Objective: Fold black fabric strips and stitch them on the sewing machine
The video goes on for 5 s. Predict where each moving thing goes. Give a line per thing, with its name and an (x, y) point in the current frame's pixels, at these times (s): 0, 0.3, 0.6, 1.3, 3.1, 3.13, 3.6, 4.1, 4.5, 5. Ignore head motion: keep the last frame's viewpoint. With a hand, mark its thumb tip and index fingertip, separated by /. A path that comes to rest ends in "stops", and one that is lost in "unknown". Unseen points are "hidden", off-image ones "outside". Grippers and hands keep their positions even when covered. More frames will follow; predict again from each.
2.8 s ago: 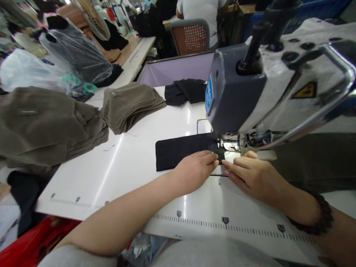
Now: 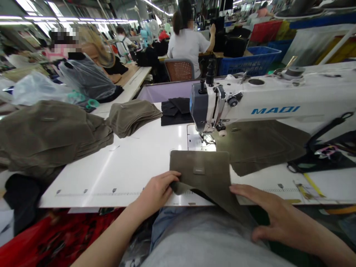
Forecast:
olive and black fabric piece: (201, 177) (188, 164) (185, 157) (184, 156) (184, 160) (186, 161) (183, 160) (184, 159) (182, 160) (190, 139)
left hand: (169, 188)/(181, 186) (159, 178)/(165, 176) (164, 166)/(160, 156) (165, 163)/(168, 160) (164, 164)/(167, 159) (164, 163)/(167, 159) (164, 160)/(167, 158) (188, 173)/(181, 154) (172, 169)/(164, 151) (191, 150)/(190, 139)
right hand: (247, 230)/(233, 190) (217, 173)/(212, 172) (211, 162)/(213, 156) (210, 162)/(207, 161) unknown

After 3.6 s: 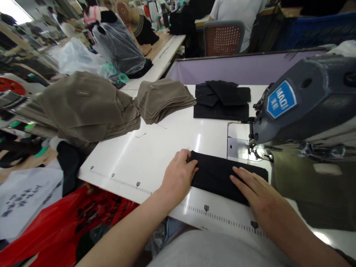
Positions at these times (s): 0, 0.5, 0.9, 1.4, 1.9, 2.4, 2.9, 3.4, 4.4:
olive and black fabric piece: (225, 177) (224, 174) (221, 175) (235, 147) (237, 137) (238, 136) (240, 135) (238, 141) (235, 124)
left hand: (197, 166)/(199, 163) (225, 191)/(218, 162) (205, 179)/(196, 153) (233, 161)/(232, 143) (247, 165)/(246, 149) (246, 163)/(246, 147) (246, 161)/(246, 147) (247, 172)/(249, 169) (247, 154)/(245, 152)
right hand: (251, 192)/(231, 178) (224, 191)/(224, 170) (224, 190)/(223, 168) (261, 182)/(250, 171) (261, 179)/(251, 166) (260, 177)/(251, 164) (259, 176)/(251, 163) (261, 185)/(253, 175) (258, 173)/(252, 162)

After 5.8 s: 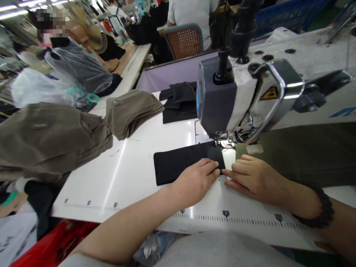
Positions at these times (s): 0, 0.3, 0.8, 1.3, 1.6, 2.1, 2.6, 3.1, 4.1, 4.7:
olive and black fabric piece: (187, 162) (187, 158) (187, 146) (184, 139) (183, 139) (170, 133) (201, 158) (202, 138) (200, 134) (197, 127)
left hand: (219, 177)/(220, 171) (217, 174)/(219, 167) (212, 159)/(216, 155) (211, 148)/(212, 148) (209, 151)/(211, 149) (168, 127)/(172, 103) (210, 181)/(212, 167) (212, 157)/(213, 147) (212, 155)/(213, 151) (211, 149)/(213, 147)
right hand: (227, 181)/(227, 177) (226, 177)/(223, 171) (223, 165)/(220, 158) (224, 165)/(220, 156) (225, 164)/(221, 156) (225, 165)/(221, 159) (227, 180)/(220, 173) (225, 167)/(221, 159) (225, 167)/(220, 158) (223, 163)/(219, 153)

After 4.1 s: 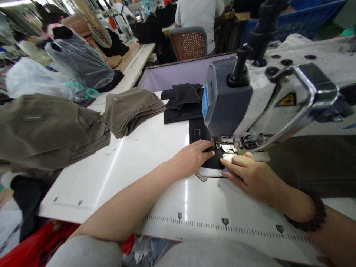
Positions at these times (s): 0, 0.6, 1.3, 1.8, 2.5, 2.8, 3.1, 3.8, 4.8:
olive and black fabric piece: (202, 137) (199, 131) (196, 129) (189, 165) (186, 149) (185, 144) (184, 141) (185, 140) (188, 121)
olive and black fabric piece: (311, 162) (311, 162) (311, 162) (311, 162) (311, 162) (303, 163) (300, 161) (309, 165) (294, 188)
left hand: (213, 160)/(214, 155) (212, 153)/(214, 151) (213, 155)/(212, 154) (216, 186)/(220, 178) (212, 166)/(216, 161) (214, 156)/(215, 155) (214, 149)/(216, 149) (203, 153)/(209, 150) (281, 236)/(285, 224)
right hand: (226, 173)/(221, 163) (224, 168)/(220, 157) (226, 170)/(220, 159) (229, 188)/(223, 182) (224, 173)/(221, 164) (238, 173)/(243, 169) (254, 174)/(258, 176) (267, 178)/(263, 187) unknown

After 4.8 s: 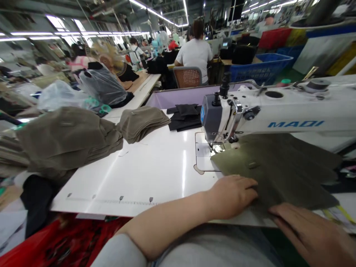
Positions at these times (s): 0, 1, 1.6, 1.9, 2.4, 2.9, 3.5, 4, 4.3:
olive and black fabric piece: (267, 178) (245, 194) (197, 182) (196, 178) (192, 176) stops
olive fabric piece: (295, 162) (280, 178) (260, 183) (266, 182) stops
left hand: (253, 200)/(257, 195) (206, 191)/(213, 194) (163, 184)/(158, 201) (165, 179)/(163, 193) (165, 177)/(167, 181) (165, 179)/(161, 166) (165, 178)/(169, 175) stops

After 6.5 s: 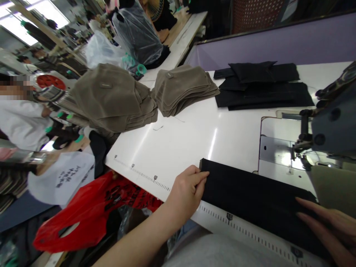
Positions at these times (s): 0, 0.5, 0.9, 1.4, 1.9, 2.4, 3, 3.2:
olive and black fabric piece: (253, 200) (253, 200) (247, 191) (244, 193) (254, 175) (270, 135) (278, 132) (279, 132)
left hand: (203, 178)/(215, 174) (211, 177)/(212, 174) (259, 206)/(242, 184) (240, 213)/(226, 167) (251, 185)/(250, 165) (281, 168)/(288, 155) (290, 174)/(294, 153) (292, 174)/(293, 153)

